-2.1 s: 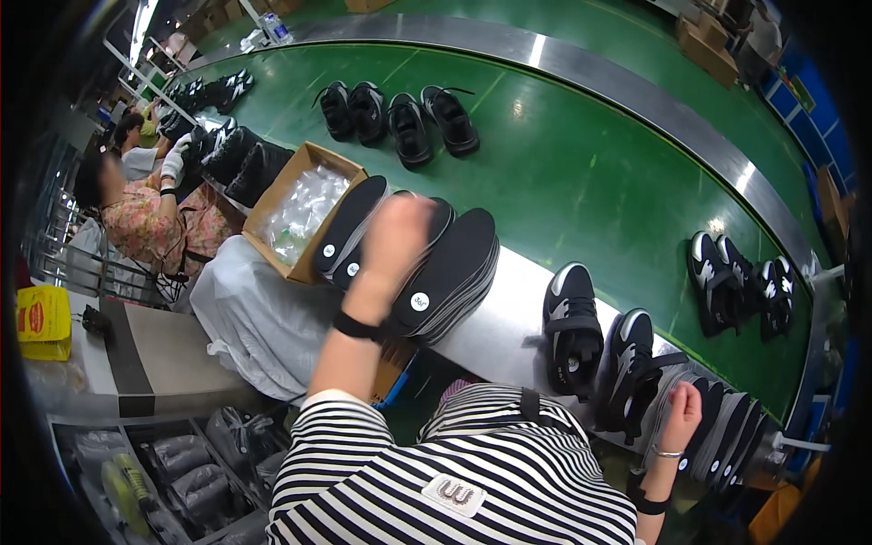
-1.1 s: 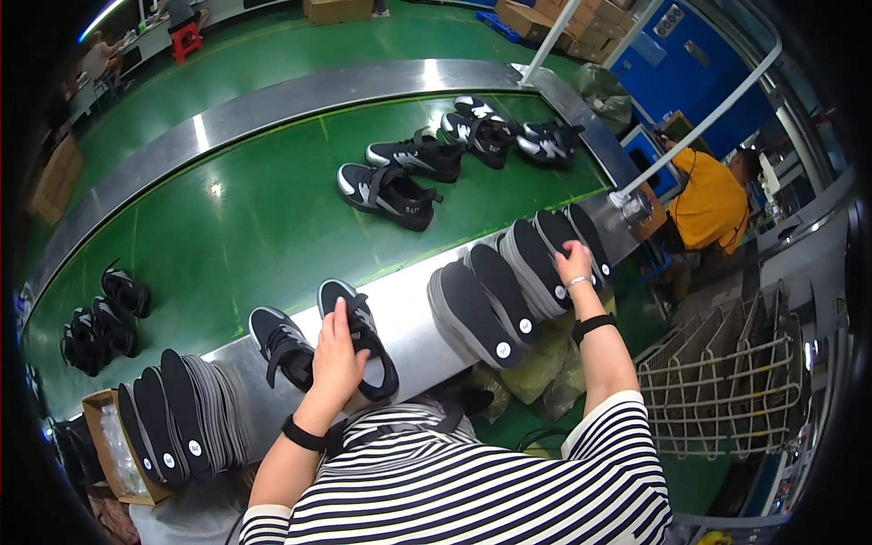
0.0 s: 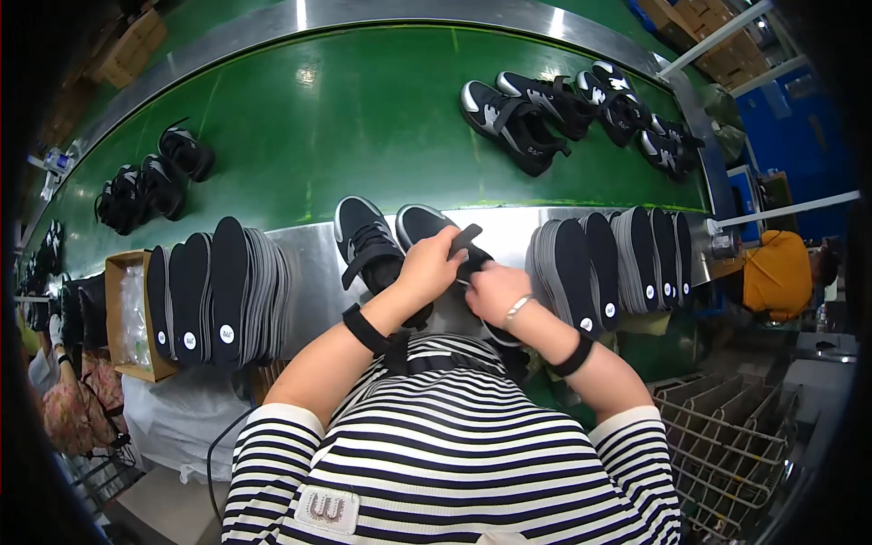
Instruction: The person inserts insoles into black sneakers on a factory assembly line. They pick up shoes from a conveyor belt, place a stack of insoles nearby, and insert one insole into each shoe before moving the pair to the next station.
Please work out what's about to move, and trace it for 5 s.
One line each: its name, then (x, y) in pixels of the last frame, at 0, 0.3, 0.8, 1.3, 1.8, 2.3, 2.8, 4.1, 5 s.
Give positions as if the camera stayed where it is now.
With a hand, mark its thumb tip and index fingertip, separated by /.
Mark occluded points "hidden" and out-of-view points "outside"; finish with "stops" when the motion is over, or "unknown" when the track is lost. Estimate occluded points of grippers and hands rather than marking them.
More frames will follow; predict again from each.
black sneaker with gray toe: (369, 249) (369, 249) (369, 249) (369, 249) (372, 249) (299, 138) (272, 145) stops
black sneaker with gray toe: (450, 252) (451, 260) (447, 259) (451, 259) (449, 239) (361, 148) (316, 135) stops
black sneaker with gray toe: (512, 127) (512, 127) (512, 127) (512, 127) (512, 127) (512, 127) (498, 119) (402, 235) (375, 246)
black sneaker with gray toe: (546, 104) (546, 104) (546, 104) (546, 104) (546, 104) (546, 104) (546, 104) (473, 254) (473, 264)
black insole with size sticker: (477, 270) (495, 290) (488, 285) (482, 281) hidden hidden hidden hidden hidden
left hand: (464, 253)/(456, 235) (462, 254)/(457, 236) (465, 251)/(459, 231) (465, 253)/(459, 234) (439, 288)/(402, 247) (340, 153)/(318, 125) (531, 170)/(528, 131) (399, 314)/(418, 288) (466, 249)/(457, 242)
right hand: (471, 289)/(482, 290) (517, 322)/(519, 306) (487, 286)/(484, 285) (497, 311)/(496, 300) (452, 314)/(460, 304) (485, 284)/(489, 265) (490, 303)/(497, 282) (470, 294)/(487, 253) (485, 253)/(477, 250)

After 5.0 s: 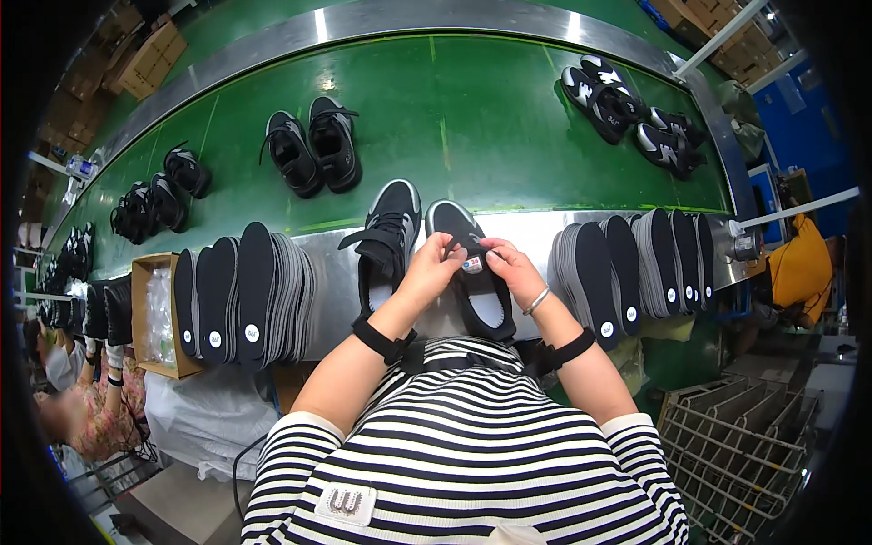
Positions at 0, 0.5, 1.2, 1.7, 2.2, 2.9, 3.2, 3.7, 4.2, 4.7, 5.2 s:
black sneaker with gray toe: (471, 270) (470, 270) (425, 275) (442, 268) (446, 271) (456, 271) (464, 276) (466, 272) (461, 270) (464, 272) (460, 278)
black insole with size sticker: hidden hidden hidden hidden (611, 262) (630, 278) (531, 321) (515, 298) (511, 294) (507, 290) (514, 286)
left hand: (465, 254)/(457, 247) (467, 254)/(460, 246) (487, 311)/(486, 302) (149, 321)/(130, 336) (426, 298)/(409, 245) (447, 258)/(441, 242) (481, 267)/(473, 255) (483, 266)/(474, 252) (487, 263)/(476, 252) (486, 261)/(474, 251) (477, 281)/(466, 256)
right hand: (486, 258)/(478, 256) (484, 271)/(483, 264) (500, 298)/(504, 300) (483, 296)/(493, 280) (587, 268)/(588, 260) (629, 274)/(626, 282) (528, 316)/(532, 322) (542, 329)/(545, 313) (507, 303)/(504, 298) (524, 320)/(523, 312) (519, 317)/(517, 301)

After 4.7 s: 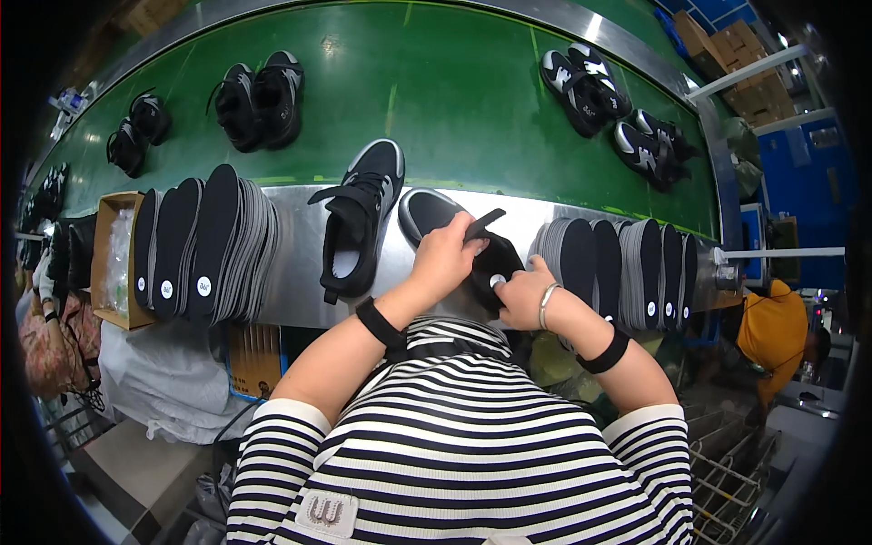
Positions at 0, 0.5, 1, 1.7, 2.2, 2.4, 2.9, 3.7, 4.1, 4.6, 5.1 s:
black sneaker with gray toe: (361, 218) (361, 218) (373, 226) (386, 221) (413, 236) (411, 237) (414, 244) stops
black sneaker with gray toe: (462, 248) (459, 253) (504, 231) stops
black insole with size sticker: (496, 275) (504, 272) (513, 269) (513, 269) hidden hidden hidden hidden hidden hidden hidden
black insole with size sticker: hidden (577, 269) (579, 279) (604, 261) (481, 271) (470, 276) (444, 270) hidden hidden (441, 275) (434, 280)
left hand: (482, 241)/(471, 228) (472, 260)/(464, 232) (372, 271)/(349, 223) (390, 254)/(398, 223) (426, 219)/(416, 214) (421, 211)/(414, 210) (427, 212)/(423, 224) (434, 217)/(427, 218) (435, 217)/(426, 218) (424, 219)/(423, 223) (418, 215)/(415, 213)
right hand: (510, 309)/(509, 301) (505, 305)/(503, 288) (562, 275)/(582, 263) (587, 270)/(609, 260) (467, 287)/(471, 284) (468, 305)/(466, 300) (459, 307)/(466, 279) (458, 291)/(454, 283) (460, 289)/(460, 287) (441, 294)/(445, 280) (459, 276)/(453, 287)

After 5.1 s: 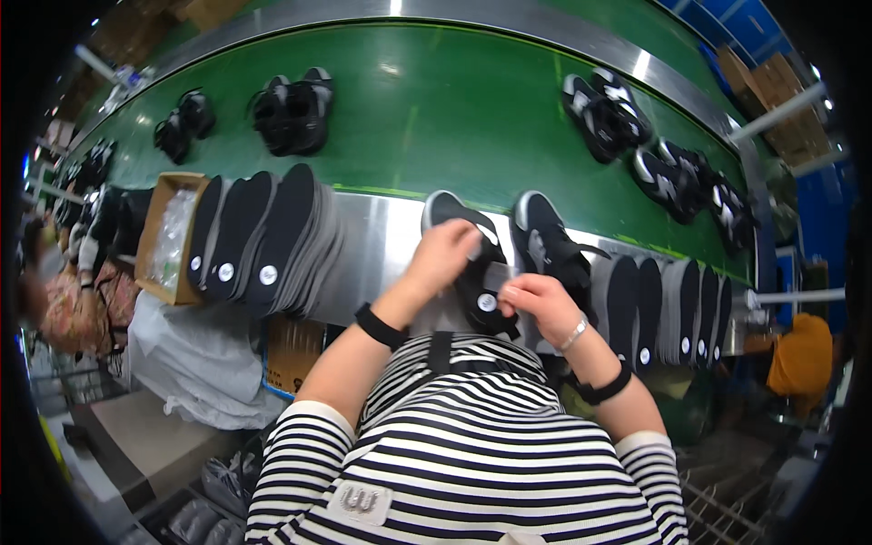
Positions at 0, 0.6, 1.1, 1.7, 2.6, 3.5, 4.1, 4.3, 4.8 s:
black sneaker with gray toe: (470, 262) (463, 261) (463, 261) (452, 237) (400, 104) stops
black sneaker with gray toe: (550, 252) (539, 260) (544, 256) (515, 254) (463, 124) stops
black sneaker with gray toe: (593, 119) (593, 119) (593, 119) (593, 119) (593, 119) (561, 100) (539, 103) (532, 104) (515, 107)
black sneaker with gray toe: (623, 108) (623, 108) (623, 108) (623, 108) (623, 108) (623, 108) (623, 108) (604, 112) (566, 142)
left hand: (476, 233)/(473, 232) (201, 210)/(203, 202) (192, 224)/(190, 217) (510, 299)/(491, 247) (556, 176)/(555, 151) (573, 146)/(578, 125) (582, 119)/(572, 117) (561, 108)/(570, 100) (531, 144)/(529, 130)
right hand: (508, 292)/(502, 302) (579, 289)/(576, 287) (565, 332)/(571, 309) (499, 327)/(503, 323) (537, 319)/(548, 303) (522, 313)/(533, 296) (508, 305)/(523, 293) (507, 303)/(522, 288) (520, 299)/(533, 283)

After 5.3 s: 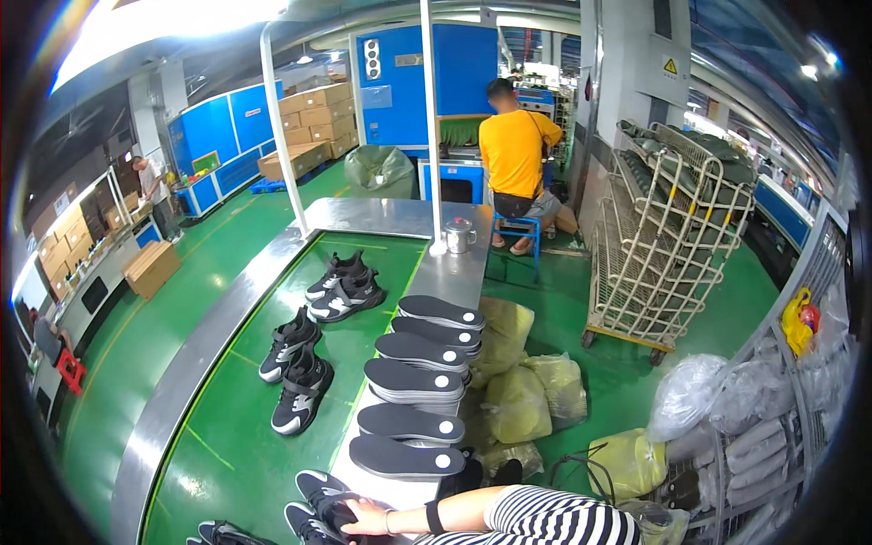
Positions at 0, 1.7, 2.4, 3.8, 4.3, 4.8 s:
black sneaker with gray toe: (308, 525) outside stops
black sneaker with gray toe: (337, 504) (347, 528) outside stops
black insole with size sticker: hidden hidden (403, 369) (412, 350) (392, 528) (375, 530)
left hand: outside (335, 534)/(330, 529) (339, 539)/(336, 538) (347, 537)/(337, 531) (347, 531)/(337, 526) (349, 526)/(338, 522)
right hand: (341, 529)/(343, 500) (350, 535)/(336, 529) (395, 443)/(398, 432) (426, 356)/(427, 336) (398, 527)/(408, 522) (410, 526)/(400, 514)

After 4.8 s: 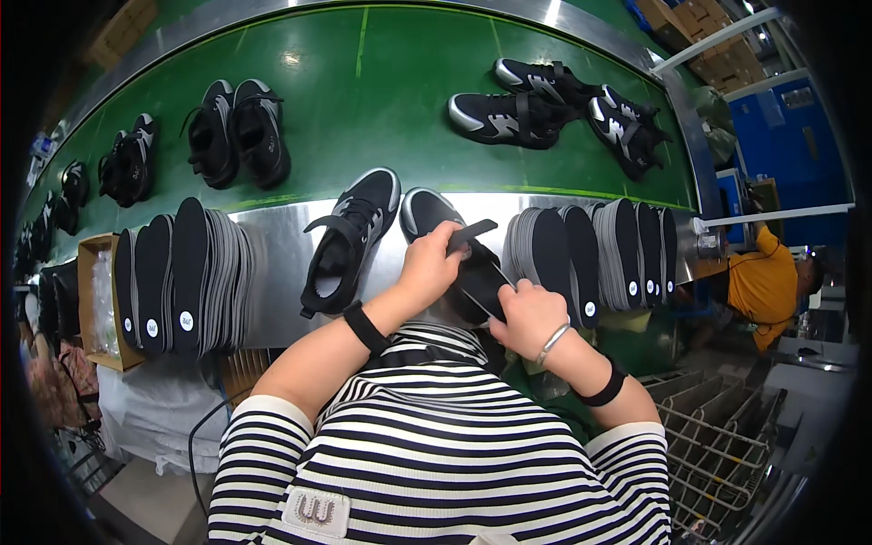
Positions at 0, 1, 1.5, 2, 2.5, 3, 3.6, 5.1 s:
black sneaker with gray toe: (350, 241) (350, 241) (350, 241) (357, 244) (354, 246) (372, 254) (385, 257) (394, 253)
black insole with size sticker: (486, 286) (476, 282) (469, 284) (462, 286) (462, 286) hidden hidden hidden
black insole with size sticker: (627, 251) (627, 251) (627, 251) (623, 250) (555, 210) (421, 291) (430, 282) hidden
left hand: (463, 247)/(459, 231) (470, 249)/(463, 234) (411, 259)/(408, 232) (366, 288)/(338, 241) (373, 244)/(364, 236) (379, 223)/(372, 231) (392, 228)/(386, 235) (404, 227)/(404, 236)
right hand: (499, 319)/(508, 302) (483, 316)/(488, 301) (471, 314)/(474, 296) (607, 258)/(623, 248) (557, 234)/(566, 234) (444, 320)/(444, 315) (456, 315)/(456, 310) (435, 292)/(436, 289)

